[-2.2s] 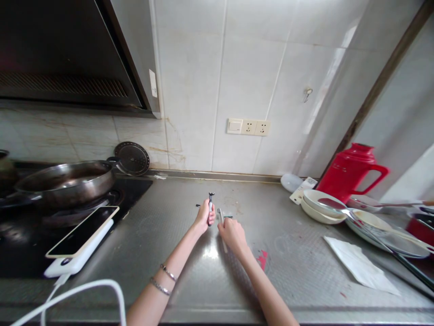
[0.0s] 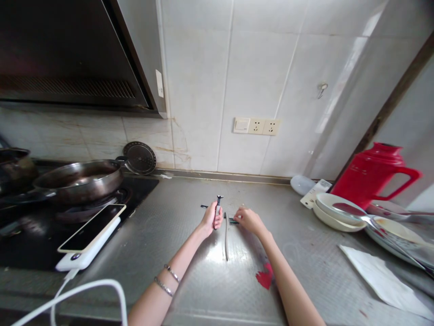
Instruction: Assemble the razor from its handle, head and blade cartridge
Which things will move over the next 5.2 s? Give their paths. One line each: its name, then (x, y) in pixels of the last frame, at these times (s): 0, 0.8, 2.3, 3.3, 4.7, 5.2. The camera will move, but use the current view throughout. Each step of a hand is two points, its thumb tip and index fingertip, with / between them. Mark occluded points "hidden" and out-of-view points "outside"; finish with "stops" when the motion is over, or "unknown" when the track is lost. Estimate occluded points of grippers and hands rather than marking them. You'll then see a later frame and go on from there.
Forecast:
black and silver razor handle: (218, 211) (217, 211) (224, 219) (225, 218) (217, 211) (220, 213)
green and black blade cartridge: (233, 219) (231, 208) (227, 202) (228, 203) (213, 196) (218, 198)
left hand: (219, 201)/(220, 212) (217, 202)/(221, 209) (231, 222)/(229, 218) (232, 221)/(230, 218) (222, 206)/(217, 209) (225, 209)/(219, 213)
right hand: (235, 218)/(234, 220) (235, 209)/(231, 210) (234, 204)/(229, 202) (234, 205)/(230, 204) (217, 222)/(222, 226) (220, 223)/(222, 230)

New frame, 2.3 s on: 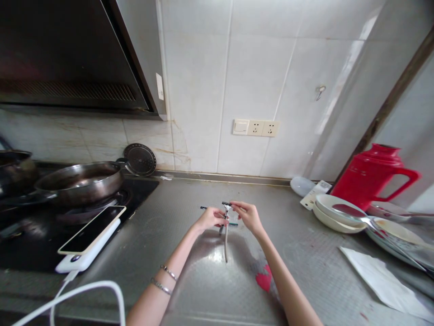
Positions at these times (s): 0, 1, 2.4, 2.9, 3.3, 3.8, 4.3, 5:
black and silver razor handle: (224, 220) (224, 219) (217, 212) (220, 214) (221, 222) (221, 226) stops
green and black blade cartridge: (227, 204) (227, 204) (213, 197) (217, 199) (219, 210) stops
left hand: (231, 223)/(229, 220) (232, 223)/(230, 220) (222, 208)/(217, 211) (225, 210)/(219, 214) (209, 200)/(210, 210) (209, 201)/(210, 210) (203, 209)/(203, 207) (204, 209)/(205, 208)
right hand: (233, 206)/(229, 204) (233, 206)/(229, 205) (217, 224)/(222, 227) (219, 224)/(222, 232) (223, 230)/(224, 236) (222, 233)/(223, 237) (241, 214)/(239, 218) (244, 214)/(243, 218)

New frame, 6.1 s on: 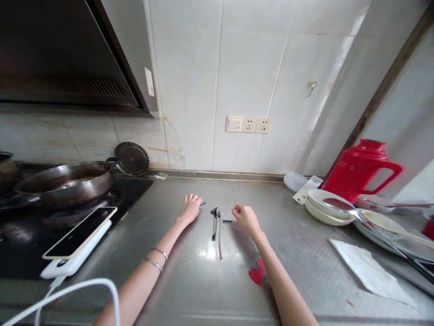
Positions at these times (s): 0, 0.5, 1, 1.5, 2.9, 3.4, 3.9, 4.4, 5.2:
dark green blade cartridge: (203, 204) (214, 212) (215, 216) (220, 213) (227, 217) stops
left hand: (199, 203)/(201, 206) (212, 208)/(212, 214) (213, 211)/(214, 219) (211, 208)/(214, 215) (218, 223)/(213, 228) stops
right hand: (234, 210)/(233, 214) (221, 216)/(218, 212) (219, 218)/(216, 215) (225, 214)/(223, 214) (232, 217)/(230, 216) (232, 218)/(232, 219) stops

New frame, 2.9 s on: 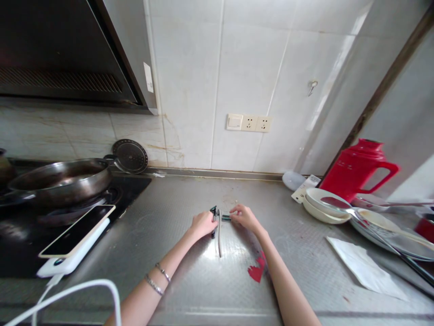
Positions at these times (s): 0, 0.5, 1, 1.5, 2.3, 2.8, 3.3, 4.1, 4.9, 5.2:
black and silver razor handle: (214, 224) (214, 224) (214, 224) (214, 224) (214, 224) (214, 224) (214, 224) (214, 224) (214, 218) (219, 209)
green and black blade cartridge: (213, 208) (213, 208) (213, 208) (213, 208) (213, 208) (213, 208) (213, 208) (213, 208) (211, 206) (217, 196)
left hand: (217, 222)/(212, 226) (216, 221)/(212, 226) (216, 222)/(212, 226) (216, 222)/(212, 226) (216, 222)/(212, 226) (216, 222)/(213, 226) (217, 222)/(213, 226) (217, 222)/(213, 226) (215, 220)/(213, 223) (220, 213)/(217, 216)
right hand: (231, 215)/(230, 215) (231, 217)/(231, 218) (232, 216)/(231, 217) (232, 217)/(232, 219) (231, 215)/(232, 218) (232, 212)/(232, 215) (231, 215)/(231, 216) (228, 224)/(226, 207) (234, 210)/(231, 205) (224, 206)/(222, 205)

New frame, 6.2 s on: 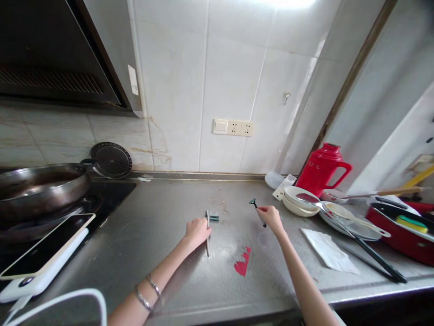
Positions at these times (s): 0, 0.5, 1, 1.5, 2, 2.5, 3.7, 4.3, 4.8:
black and silver razor handle: (260, 214) (266, 221) stops
white toothbrush: (207, 234) (208, 233) (222, 215) (233, 217) (244, 222) (286, 224) (277, 222) (280, 226) (280, 226)
green and black blade cartridge: (252, 201) (259, 209) stops
dark green blade cartridge: (214, 216) (214, 216) (214, 216) (214, 216) (214, 216) (214, 216) (216, 217) (225, 221) (248, 242)
clear plastic cartridge tray: (214, 217) (214, 217) (214, 217) (214, 217) (214, 217) (214, 217) (216, 218) (225, 222) (248, 244)
left hand: (208, 228)/(205, 228) (208, 228)/(206, 230) (221, 214)/(220, 221) (231, 217)/(230, 223) (240, 221)/(235, 226) (217, 224)/(218, 216) (213, 221)/(217, 211) (225, 228)/(227, 212) (251, 255)/(255, 233)
right hand: (259, 210)/(257, 209) (265, 217)/(264, 222) (236, 226)/(233, 221) (231, 236)/(228, 226) (244, 235)/(239, 232) (293, 233)/(289, 231) (281, 229)/(280, 230) (273, 231)/(268, 224) (256, 255)/(248, 235)

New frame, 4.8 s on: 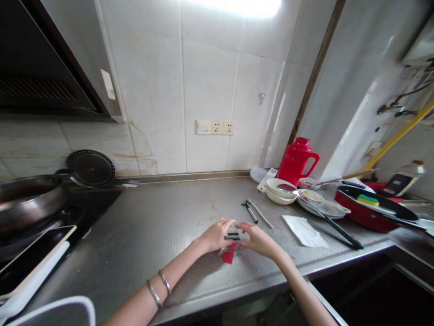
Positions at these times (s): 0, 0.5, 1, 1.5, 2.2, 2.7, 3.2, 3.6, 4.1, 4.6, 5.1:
dark green blade cartridge: (233, 234) (245, 228) (269, 209) (265, 208) stops
clear plastic cartridge tray: (232, 235) (246, 229) (269, 210) (265, 210) stops
left hand: (235, 245)/(239, 224) (227, 231)/(229, 217) (205, 220)/(206, 219) (201, 221)/(203, 223) (200, 222)/(202, 225) (179, 218)/(180, 215) (172, 221)/(171, 215) stops
right hand: (241, 244)/(233, 228) (251, 236)/(243, 221) (275, 215)/(267, 205) (271, 213)/(264, 205) (271, 213)/(264, 203) (248, 203)/(243, 199) (220, 211)/(220, 205) (223, 210)/(222, 208) (224, 211)/(222, 208) (224, 210)/(222, 207) (236, 208)/(232, 204)

